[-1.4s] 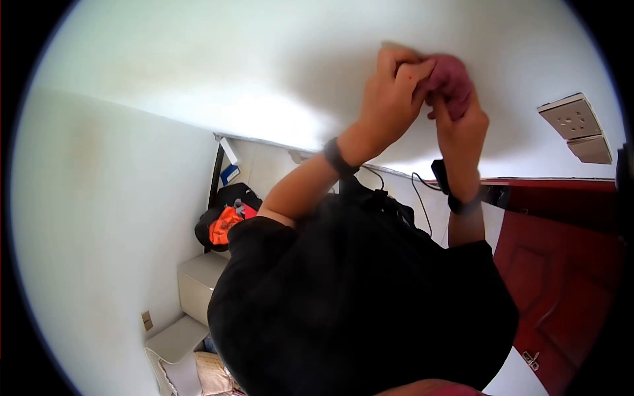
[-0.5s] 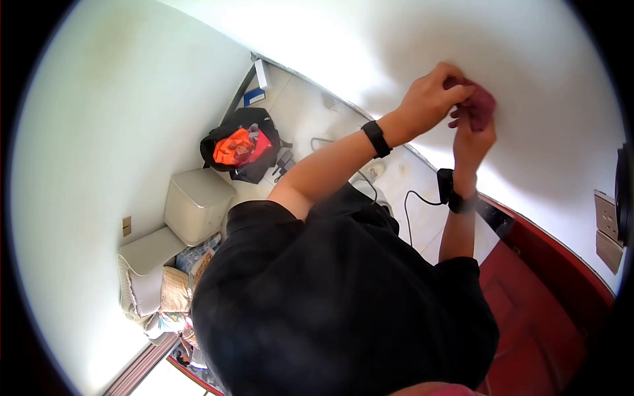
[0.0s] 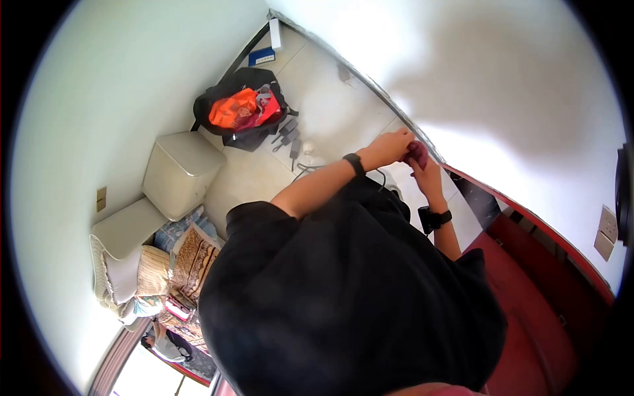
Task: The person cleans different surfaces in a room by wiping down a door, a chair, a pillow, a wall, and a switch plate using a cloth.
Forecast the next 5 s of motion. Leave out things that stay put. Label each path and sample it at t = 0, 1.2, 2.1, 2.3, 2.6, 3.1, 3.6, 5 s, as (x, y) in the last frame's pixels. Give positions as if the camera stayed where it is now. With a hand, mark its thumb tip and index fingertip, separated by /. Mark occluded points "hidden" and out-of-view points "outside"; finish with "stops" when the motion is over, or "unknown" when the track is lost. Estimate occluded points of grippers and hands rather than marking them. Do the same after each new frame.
maroon cloth: (417, 153) (221, 133) (162, 202) (162, 189) (174, 170) (179, 166) (160, 148) (168, 207)
left hand: (406, 149)/(408, 144) (218, 142)/(211, 131) (160, 207)/(152, 201) (164, 193)/(160, 189) (176, 176)/(173, 174) (182, 171)/(177, 168) (160, 149)/(158, 151) (169, 209)/(167, 209)
right hand: (410, 157)/(411, 152) (228, 138)/(226, 130) (170, 199)/(166, 198) (165, 188)/(157, 183) (179, 171)/(172, 164) (181, 168)/(176, 161) (163, 151)/(160, 144) (170, 206)/(169, 203)

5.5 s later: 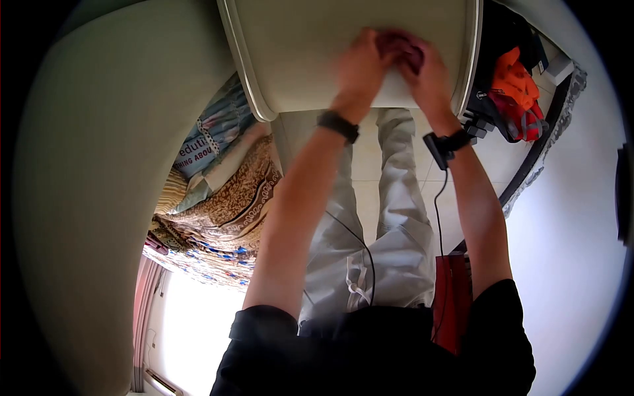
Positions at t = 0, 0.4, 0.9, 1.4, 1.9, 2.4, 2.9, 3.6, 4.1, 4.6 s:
maroon cloth: (399, 49) (381, 87) outside (351, 79) (388, 4) (406, 51) (341, 78) (429, 2) (318, 15) outside
left hand: (394, 52)/(375, 42) (376, 93)/(359, 83) (310, 0)/(287, 2) (346, 92)/(330, 85) (393, 11)/(366, 7) (404, 61)/(380, 59) (339, 89)/(324, 84) (426, 5)/outside (316, 22)/(290, 26) outside
right hand: (402, 59)/(408, 43) (384, 96)/(393, 79) (325, 5)/outside (357, 92)/(369, 74) (393, 22)/(408, 5) (407, 67)/(420, 55) (350, 91)/(357, 69) (430, 13)/(443, 6) (327, 24)/(340, 15) outside

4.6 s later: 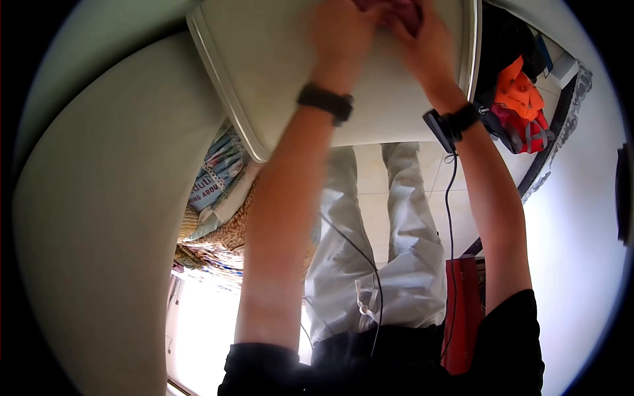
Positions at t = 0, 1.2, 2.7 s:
maroon cloth: (394, 10) (316, 37) (330, 120)
left hand: (380, 0)/outside (307, 48)/(290, 56) (327, 128)/(308, 126)
right hand: (393, 14)/(412, 4) (331, 47)/(341, 31) (332, 133)/(348, 104)

